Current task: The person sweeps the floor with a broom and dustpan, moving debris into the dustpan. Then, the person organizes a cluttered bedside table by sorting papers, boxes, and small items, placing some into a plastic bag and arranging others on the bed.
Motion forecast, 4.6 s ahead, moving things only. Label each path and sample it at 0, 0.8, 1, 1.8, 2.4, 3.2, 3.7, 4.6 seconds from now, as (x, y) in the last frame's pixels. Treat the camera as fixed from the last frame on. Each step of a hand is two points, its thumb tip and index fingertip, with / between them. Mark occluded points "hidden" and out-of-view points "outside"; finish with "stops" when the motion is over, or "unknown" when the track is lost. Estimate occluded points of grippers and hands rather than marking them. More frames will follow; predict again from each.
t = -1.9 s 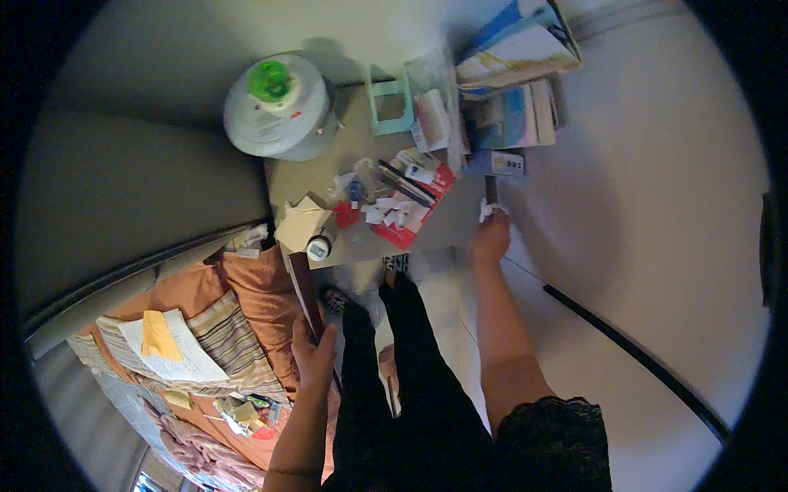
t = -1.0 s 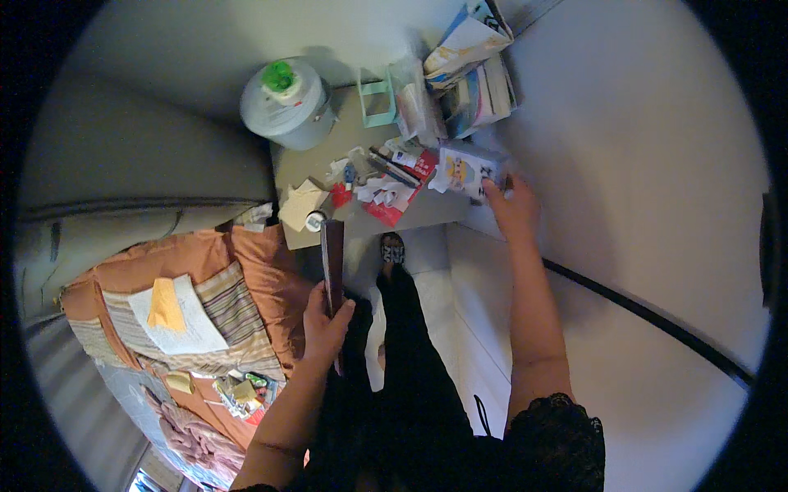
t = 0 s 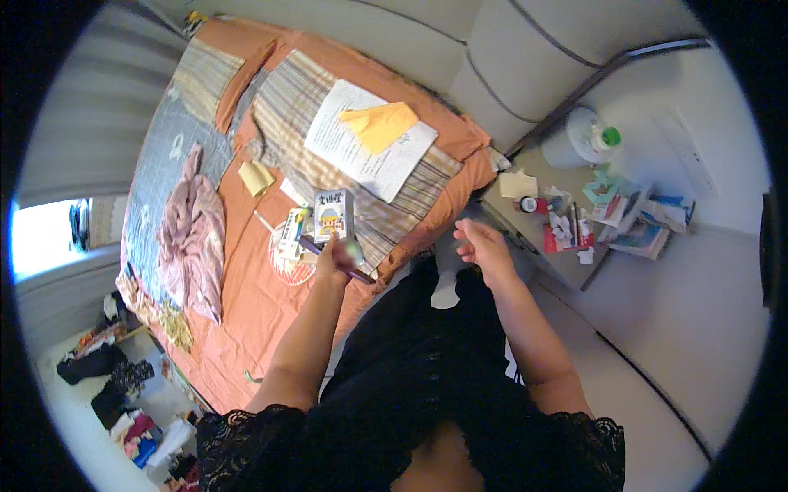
dark brown folded hand fan: (335, 260) (297, 215) stops
blue-gray cartoon card box: (332, 215) (334, 231) stops
flat red packet holding pens and paper scraps: (568, 231) (568, 231) (568, 231) (560, 232) (549, 232) (541, 231) (541, 233) (549, 225)
small white printed sachet: hidden hidden hidden (581, 211) (581, 214) (579, 238) hidden hidden
red and white medicine box: (611, 208) (611, 208) (611, 208) (611, 208) (611, 208) (611, 208) (611, 208) (622, 229)
left hand: (331, 233)/(336, 243) (381, 224)/(366, 201) (487, 245)/(485, 216) (543, 220)/(542, 225) (535, 232)/(528, 230) (518, 227)/(516, 226) (517, 227)/(513, 225) (623, 209)/(625, 200)
right hand: (466, 221)/(457, 227) (536, 258)/(535, 258) (563, 261)/(571, 262) (572, 227)/(588, 224) (576, 222)/(590, 227) (585, 242)/(585, 244) (591, 224)/(596, 228) (613, 235)/(612, 233)

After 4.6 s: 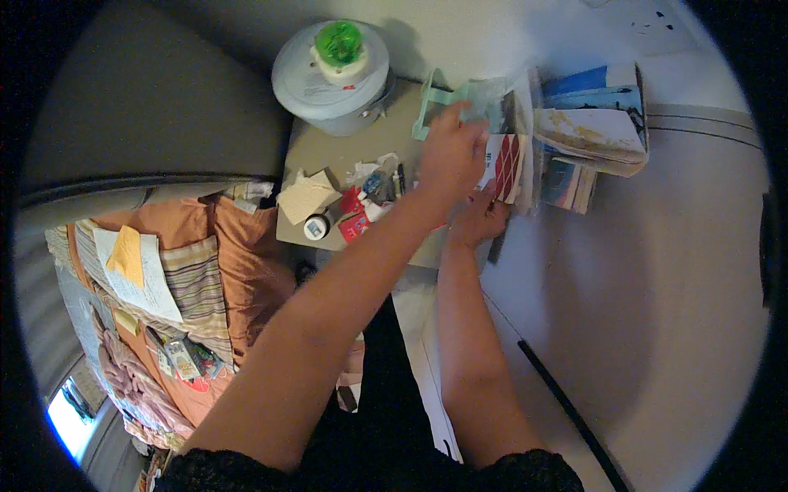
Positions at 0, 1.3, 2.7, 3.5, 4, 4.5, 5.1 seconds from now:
blue-gray cartoon card box: (183, 359) hidden (183, 362) (219, 419) (180, 441) stops
clear plastic bag: (499, 111) (195, 407) (179, 471) (170, 459) stops
red and white medicine box: (501, 167) (474, 135) stops
bunch of yellowish sachets: hidden hidden hidden (180, 370) (190, 360) (206, 434) (168, 457)
silver and green foil pouch: hidden hidden hidden (172, 399) (172, 399) (172, 399) (191, 392)
left hand: (483, 140)/(482, 120) (182, 392)/(169, 370) (186, 491)/(189, 488) (173, 460)/(176, 447) stops
right hand: (492, 184)/(491, 178) (254, 389)/(241, 378) (184, 354)/(165, 341) (216, 415)/(203, 409) (199, 355)/(187, 340) (208, 423)/(207, 419) (224, 356)/(223, 342)

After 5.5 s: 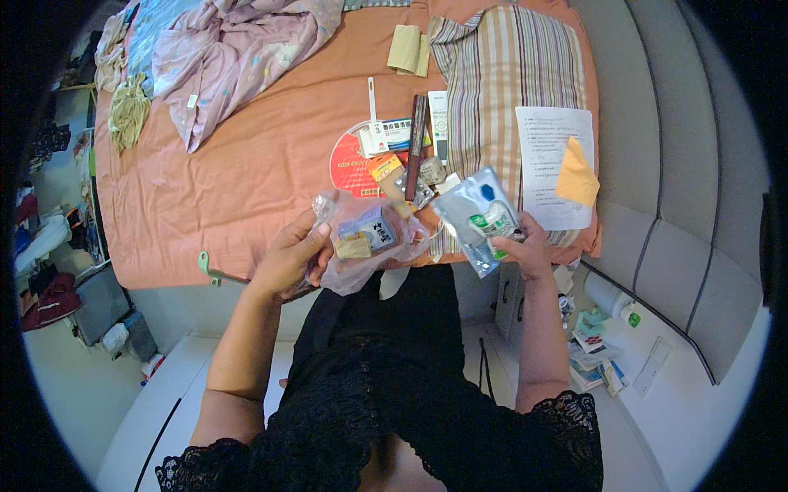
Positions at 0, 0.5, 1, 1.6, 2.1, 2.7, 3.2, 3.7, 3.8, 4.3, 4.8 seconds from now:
blue-gray cartoon card box: (368, 230) (347, 222) (327, 214) (363, 198) (365, 195) (360, 194) (352, 198) (345, 197) (346, 193) (349, 176) hidden
clear plastic bag: (367, 240) (340, 256) (320, 237) (337, 215) (355, 217) (342, 213) (317, 216) (324, 213) (315, 210) (319, 196) (315, 193)
bunch of yellowish sachets: (352, 247) (342, 241) (333, 234) (350, 207) (352, 206) (346, 204) (337, 206) (329, 202) (329, 198) (328, 175) hidden
silver and green foil pouch: (480, 220) (344, 260) (443, 236) (454, 204) stops
small gray and white box: (432, 171) (432, 171) (432, 171) (429, 172) (336, 218) (322, 212) (310, 213) (298, 215) (294, 216) hidden hidden
orange and brown box: (393, 180) (393, 180) (393, 180) (393, 180) (393, 180) (393, 180) (388, 172) (397, 188) (330, 208) (314, 193) (306, 196)
silver blister pack of dark pills: (416, 192) (416, 192) (416, 192) (416, 192) (416, 192) (416, 192) hidden hidden hidden (352, 178) hidden
white and blue medicine boxes: (388, 137) (388, 137) (388, 137) (388, 137) (388, 137) (388, 137) (388, 137) (388, 137) (388, 137) (376, 139) (361, 183)
left hand: (327, 224)/(336, 202) (302, 238)/(317, 215) (282, 238)/(288, 211) (292, 231)/(294, 212) (322, 229)/(320, 209) (314, 226)/(307, 194) (273, 235)/(265, 207) (290, 219)/(289, 199) (284, 211)/(285, 190) (273, 211)/(265, 184) (276, 197)/(266, 174)
right hand: (495, 238)/(502, 225) (358, 257)/(349, 232) (452, 235)/(458, 222) (427, 183)/(440, 153) (420, 206)/(435, 184) (456, 190)/(453, 181) (386, 195)/(406, 164) (398, 217)/(408, 171) (352, 247)/(347, 191) (387, 136)/(387, 112) (338, 205)/(365, 162)

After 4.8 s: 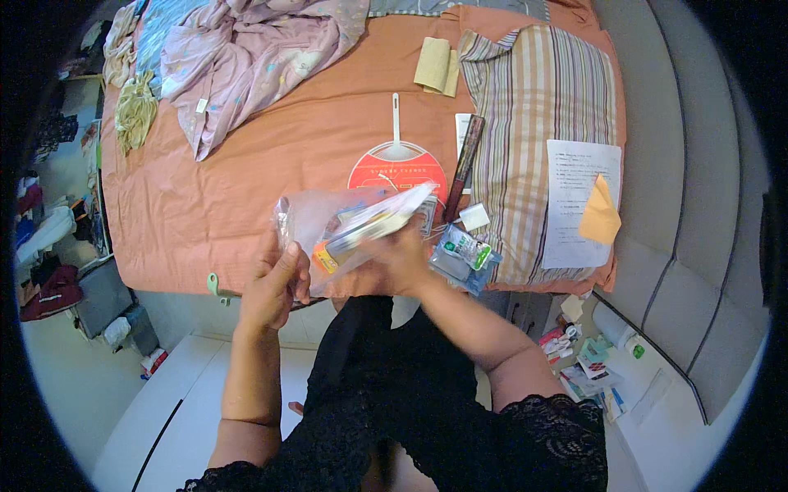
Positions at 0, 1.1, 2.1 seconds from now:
clear plastic bag: (339, 236) (363, 250) (321, 261)
orange and brown box: (332, 252) (378, 296) hidden
white and blue medicine boxes: (384, 218) (369, 253) hidden
ornate playing card box: (426, 216) (420, 216) (380, 261)
left hand: (296, 242)/(284, 208) (320, 275)/(303, 226) (346, 240)/(384, 246)
right hand: (360, 242)/(390, 195) (420, 228)/(424, 208) (417, 269)/(409, 241)

